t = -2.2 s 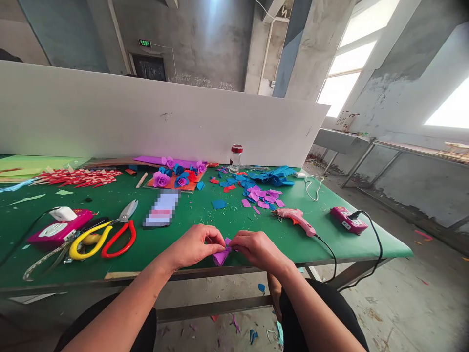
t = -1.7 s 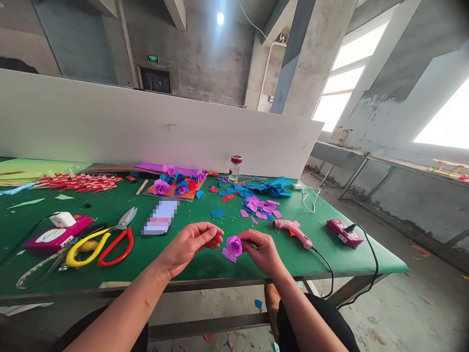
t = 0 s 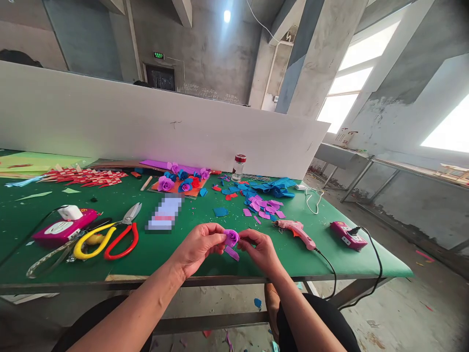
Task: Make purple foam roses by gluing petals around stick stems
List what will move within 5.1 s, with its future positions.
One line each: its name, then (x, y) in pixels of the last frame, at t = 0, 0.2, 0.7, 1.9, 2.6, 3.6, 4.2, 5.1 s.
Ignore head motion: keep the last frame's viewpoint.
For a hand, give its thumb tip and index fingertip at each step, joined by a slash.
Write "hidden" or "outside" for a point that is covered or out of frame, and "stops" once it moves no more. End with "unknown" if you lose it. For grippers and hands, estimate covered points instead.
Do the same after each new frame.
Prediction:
purple foam rose on a stick: (232, 238) (234, 235) (243, 224) (233, 208) (236, 206) (227, 205) (235, 217) (241, 223)
left hand: (230, 238)/(229, 240) (225, 230)/(225, 235) (240, 239)/(236, 237) (244, 225)/(238, 226) (244, 223)/(237, 216) (236, 222)/(234, 218) (243, 228)/(242, 228) (239, 228)/(242, 226)
right hand: (239, 242)/(234, 242) (238, 239)/(235, 240) (236, 237)/(233, 235) (238, 221)/(239, 218) (241, 219)/(239, 216) (252, 213)/(243, 218) (238, 226)/(235, 223) (236, 233)/(237, 215)

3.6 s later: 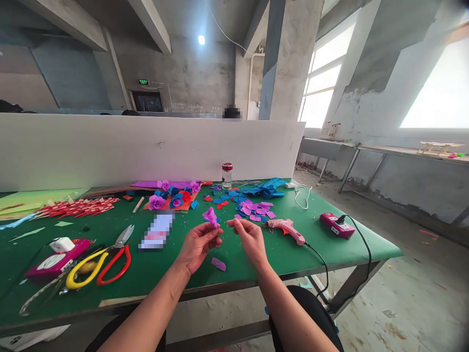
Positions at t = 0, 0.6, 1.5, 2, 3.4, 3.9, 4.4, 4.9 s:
purple foam rose on a stick: (210, 216) (218, 226) (225, 231) (222, 235) (222, 228) stops
left hand: (220, 231)/(219, 227) (225, 236)/(226, 236) (223, 236)/(226, 234) (214, 228)/(220, 231) (218, 231)/(221, 234) (222, 232)/(222, 234) stops
right hand: (234, 220)/(228, 226) (222, 234)/(219, 232) (221, 241)/(220, 225) (244, 222)/(243, 222) (231, 227)/(231, 230) (237, 222)/(234, 232) (228, 233)/(227, 233) (230, 234)/(226, 235)

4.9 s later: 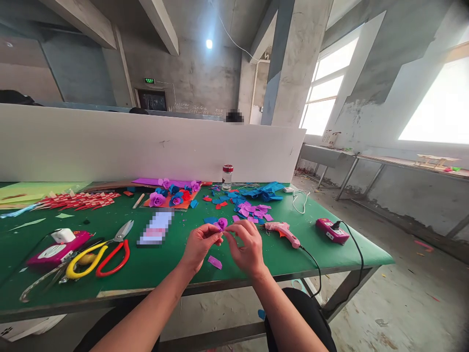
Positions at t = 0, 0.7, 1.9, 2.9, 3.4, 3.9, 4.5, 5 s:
purple foam rose on a stick: (221, 225) (222, 227) (232, 236) (235, 227) (232, 231) (232, 235) (229, 240) (228, 241)
scissors with red and yellow handles: (106, 252) (106, 252) (109, 249) (112, 246) hidden hidden (204, 270) (204, 270)
left hand: (223, 233)/(221, 235) (221, 231)/(221, 233) (115, 247)/(107, 245) (109, 253)/(109, 250) unknown
right hand: (228, 232)/(224, 233) (236, 223)/(228, 224) (232, 241)/(229, 239) (235, 234)/(233, 233) (230, 238)/(228, 236) (229, 239)/(227, 237) (225, 244)/(223, 243) (225, 243)/(223, 244)

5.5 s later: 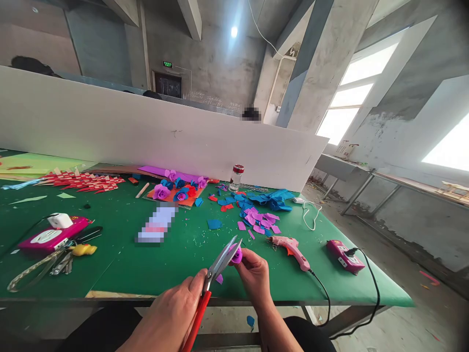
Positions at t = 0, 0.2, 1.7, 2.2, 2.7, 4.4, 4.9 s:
purple foam rose on a stick: (235, 254) (235, 255) (233, 268) (230, 273) (230, 274) (231, 271) (245, 244)
scissors with red and yellow handles: (206, 287) (206, 288) (191, 302) (192, 302) (193, 302) hidden hidden
left hand: (192, 295)/(205, 274) (194, 294)/(206, 275) (164, 338)/(189, 293) unknown
right hand: (231, 258)/(229, 257) (231, 258)/(228, 257) (237, 260)/(226, 255) (236, 262)/(225, 256) (236, 262)/(224, 256) (237, 261)/(224, 255) (240, 251)/(238, 246)

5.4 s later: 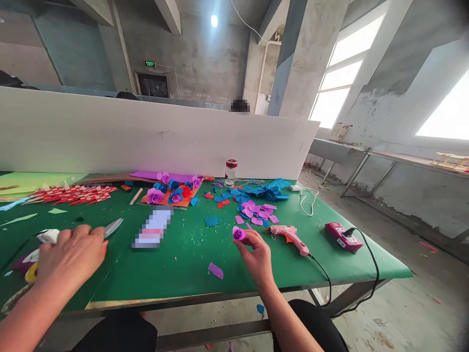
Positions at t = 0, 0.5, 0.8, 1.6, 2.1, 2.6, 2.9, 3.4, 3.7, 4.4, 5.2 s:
purple foam rose on a stick: (238, 234) (232, 210) (211, 212) (221, 224) (221, 224) (223, 224) (224, 226) (225, 229) (218, 239) (223, 308) (229, 304)
left hand: (119, 233)/(122, 232) (232, 223)/(229, 218) (213, 214)/(213, 215) (214, 219)/(219, 222) (215, 220)/(219, 222) (219, 222)/(222, 226) (222, 224)/(224, 228) (222, 225)/(226, 229) (216, 238)/(218, 239) (212, 297)/(220, 294) (219, 293)/(227, 290)
right hand: (236, 239)/(235, 239) (228, 221)/(225, 218) (231, 214)/(227, 214) (227, 220)/(223, 222) (227, 220)/(223, 227) (229, 218)/(226, 220) (229, 221)/(224, 222) (229, 220)/(228, 229) (243, 233)/(234, 242) (242, 314)/(234, 316) (238, 319)/(239, 327)

